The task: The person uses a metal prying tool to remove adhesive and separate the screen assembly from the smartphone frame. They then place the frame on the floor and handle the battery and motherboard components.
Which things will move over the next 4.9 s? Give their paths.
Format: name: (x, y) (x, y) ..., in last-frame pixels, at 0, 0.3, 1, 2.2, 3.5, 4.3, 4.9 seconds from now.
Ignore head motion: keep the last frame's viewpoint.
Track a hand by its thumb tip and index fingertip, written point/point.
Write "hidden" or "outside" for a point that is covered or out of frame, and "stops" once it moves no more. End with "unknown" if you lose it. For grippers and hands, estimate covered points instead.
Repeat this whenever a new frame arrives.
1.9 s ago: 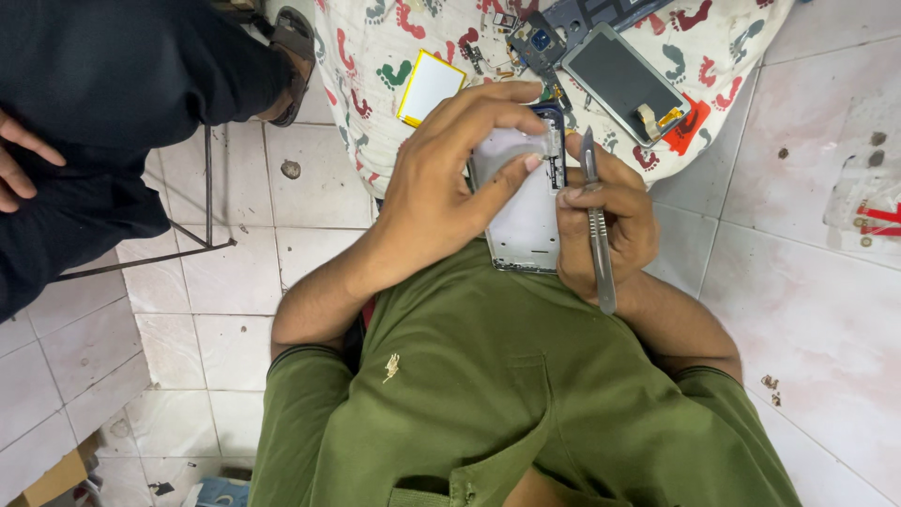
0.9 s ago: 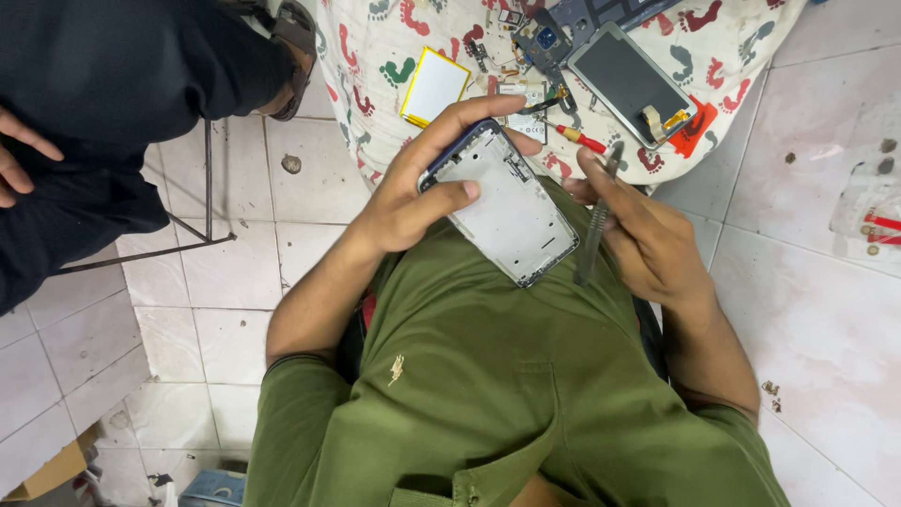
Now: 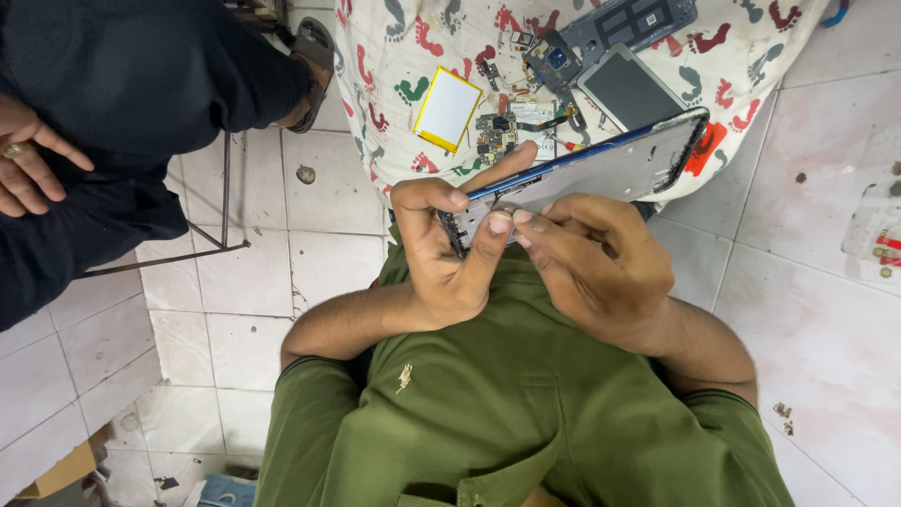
blue-edged smartphone frame: (577, 172) (582, 176) (599, 184) (618, 178) (605, 156) (513, 215) (518, 196)
metal scalpel prying tool: (563, 230) (564, 240) (554, 239) (560, 235) (564, 218) (514, 218) (499, 222)
left hand: (498, 219)/(459, 204) (498, 226)/(450, 214) (513, 225)/(459, 213) (527, 225)/(465, 211) (521, 212)/(470, 215) (492, 236)/(491, 184) (486, 226)/(480, 183)
right hand: (528, 235)/(527, 218) (529, 237)/(526, 227) (532, 235)/(543, 239) (546, 232)/(560, 233) (551, 214)/(561, 213) (519, 230)/(518, 218) (502, 237)/(511, 231)

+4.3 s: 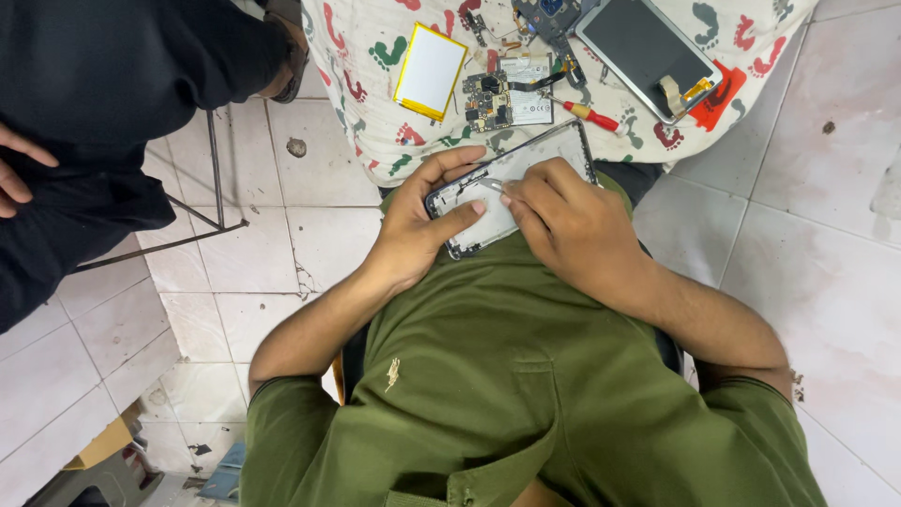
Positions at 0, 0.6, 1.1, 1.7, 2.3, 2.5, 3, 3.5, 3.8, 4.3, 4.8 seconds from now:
blue-edged smartphone frame: (507, 186) (511, 164) (514, 157) (514, 157) (515, 161) (515, 164) (511, 164) (514, 159) (513, 165) (511, 174) (502, 190)
metal scalpel prying tool: (507, 190) (490, 196) (505, 200) (515, 213) (518, 216) (521, 215) (526, 219) (522, 217) (524, 219) (528, 218) (543, 210)
left hand: (485, 210)/(481, 151) (477, 200)/(469, 152) (477, 195)/(470, 149) (476, 197)/(470, 155) (476, 197)/(468, 165) (476, 197)/(468, 169) (479, 196)/(471, 157) (479, 197)/(474, 158) (481, 197)/(474, 167) (480, 198)/(479, 166) (479, 204)/(483, 165)
right hand: (512, 203)/(511, 191) (494, 212)/(504, 205) (493, 206)/(502, 202) (491, 206)/(505, 202) (493, 205)/(508, 202) (496, 205)/(511, 202) (499, 206)/(514, 201) (492, 204)/(509, 199) (494, 203)/(511, 200) (496, 204)/(515, 199) (505, 205)/(522, 192)

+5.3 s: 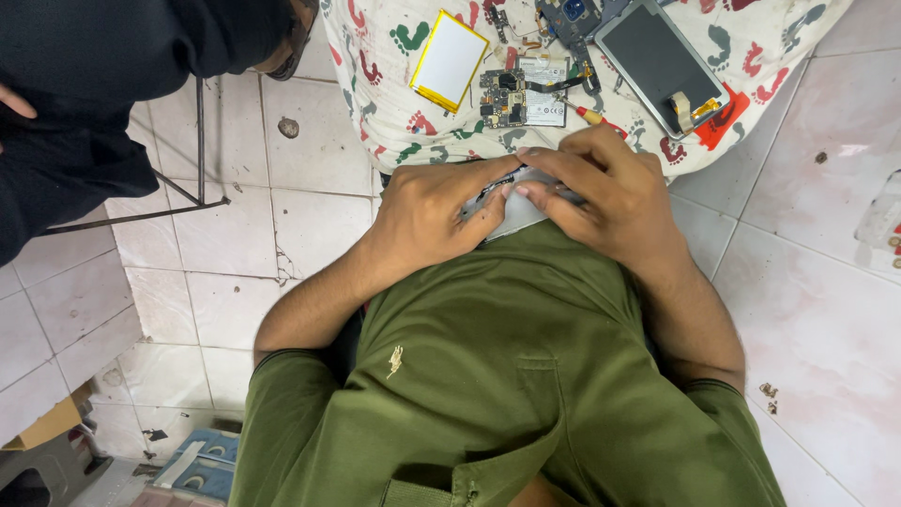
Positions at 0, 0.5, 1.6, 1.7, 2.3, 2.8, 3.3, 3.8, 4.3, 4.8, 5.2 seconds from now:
blue-edged smartphone frame: (521, 194) (508, 198) (498, 213) (498, 214) (501, 219) (506, 220) (508, 224) (510, 217) (507, 205) (500, 206) (496, 194)
metal scalpel prying tool: (569, 196) (537, 189) (519, 212) (527, 215) (526, 234) (524, 232) (525, 238) (530, 227) (589, 224) (573, 209) (572, 196)
left hand: (502, 192)/(513, 157) (475, 189)/(470, 162) (479, 189)/(465, 178) (480, 189)/(462, 181) (482, 195)/(472, 188) (488, 218)/(479, 186) (499, 214)/(497, 173) (501, 203)/(499, 175) (478, 207)/(473, 176) (481, 200)/(477, 160) (485, 175)/(476, 141)
right hand: (523, 192)/(531, 155) (509, 172)/(517, 154) (516, 201)/(515, 171) (513, 205)/(512, 173) (538, 192)/(519, 175) (535, 195)/(522, 179) (536, 190)/(535, 184) (536, 181)/(530, 171) (557, 232)/(574, 197) (551, 202)/(526, 168) (540, 184)/(517, 152)

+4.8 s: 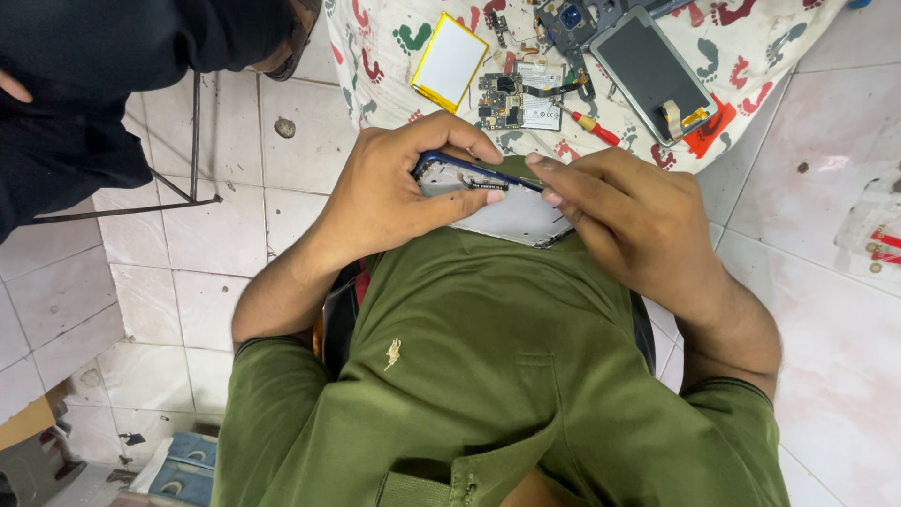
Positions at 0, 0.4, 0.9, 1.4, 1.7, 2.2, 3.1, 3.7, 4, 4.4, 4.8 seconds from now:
blue-edged smartphone frame: (510, 204) (505, 193) (509, 191) (504, 186) (502, 196) (496, 212) (518, 213) (517, 219) (518, 220) (517, 218) (513, 212)
metal scalpel prying tool: (580, 208) (579, 197) (590, 184) (664, 158) (599, 314) (601, 286) (613, 275) (610, 293) (635, 281) (591, 284) (581, 277)
left hand: (491, 198)/(489, 159) (495, 174)/(487, 141) (501, 165)/(496, 136) (484, 159)/(482, 130) (486, 165)/(485, 134) (489, 177)/(496, 142) (502, 183)/(499, 165) (507, 193)/(508, 156) (510, 199)/(512, 163) (508, 195)/(509, 159) (505, 192)/(506, 154)
right hand: (558, 202)/(537, 167) (548, 185)/(528, 152) (555, 175)/(534, 138) (654, 191)/(636, 161) (619, 255)/(611, 211) (565, 229)/(565, 226) (576, 225)/(570, 216) (568, 230)/(569, 230) (574, 234)/(580, 223) (560, 227)/(567, 231) (549, 228)/(561, 232)

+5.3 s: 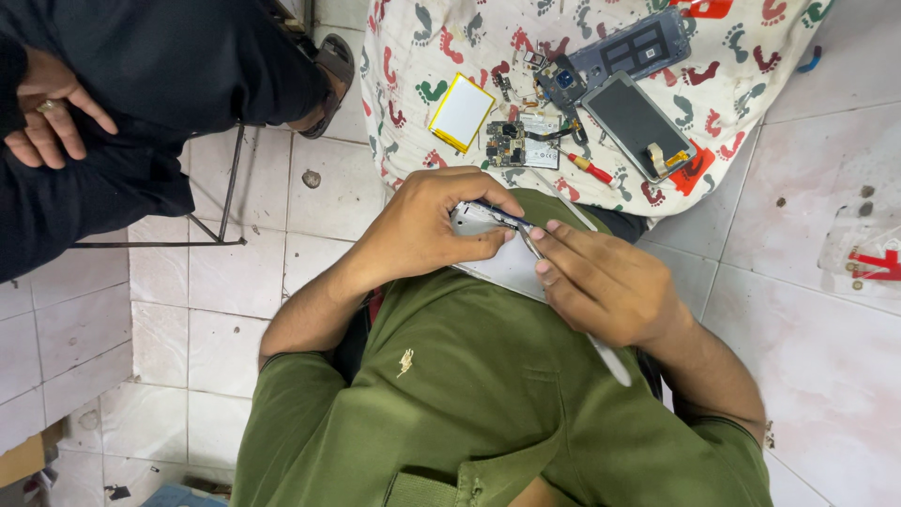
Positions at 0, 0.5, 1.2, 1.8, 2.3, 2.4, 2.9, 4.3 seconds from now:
metal scalpel prying tool: (576, 308) (633, 292) (617, 321) (609, 351) (571, 317) (581, 319) (639, 285) (612, 222)
left hand: (506, 236)/(514, 211) (481, 251)/(497, 227) (488, 248)/(505, 229) (513, 253)/(524, 237) (515, 237)/(528, 219) (516, 238)/(527, 219) (514, 239)/(526, 223) (526, 235)/(563, 162)
right hand: (547, 268)/(558, 269) (587, 293)/(576, 272) (567, 302)/(555, 276) (573, 313)/(560, 285) (573, 299)/(553, 263) (573, 295)/(555, 260) (588, 278)/(576, 254) (561, 229)/(558, 217)

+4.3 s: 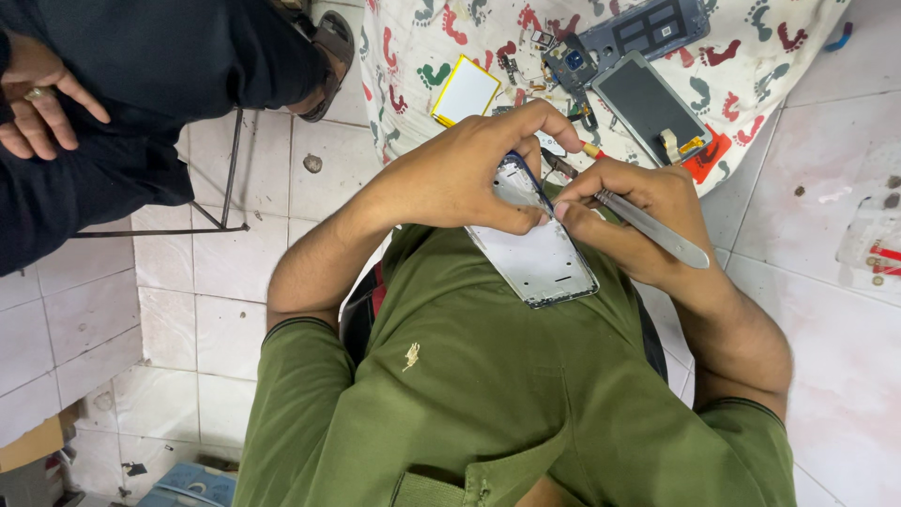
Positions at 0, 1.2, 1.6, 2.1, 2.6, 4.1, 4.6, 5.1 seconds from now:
blue-edged smartphone frame: (531, 238) (525, 249) (523, 250) (518, 251) (520, 249) (512, 225) (499, 227) (494, 229)
metal scalpel prying tool: (624, 208) (631, 284) (631, 284) (588, 319) (605, 315) (610, 212) (558, 225) (541, 214)
left hand: (533, 223)/(572, 145) (516, 235)/(524, 210) (518, 238)/(524, 213) (518, 236)/(526, 214) (510, 233)/(531, 214) (490, 193)/(533, 111) (480, 190)/(516, 101) (477, 193)/(508, 96)
right hand: (570, 215)/(566, 203) (590, 273)/(583, 244) (586, 276)/(577, 244) (571, 292)/(567, 257) (584, 286)/(579, 255) (562, 202)/(574, 171) (529, 200)/(536, 196) (524, 200)/(532, 191)

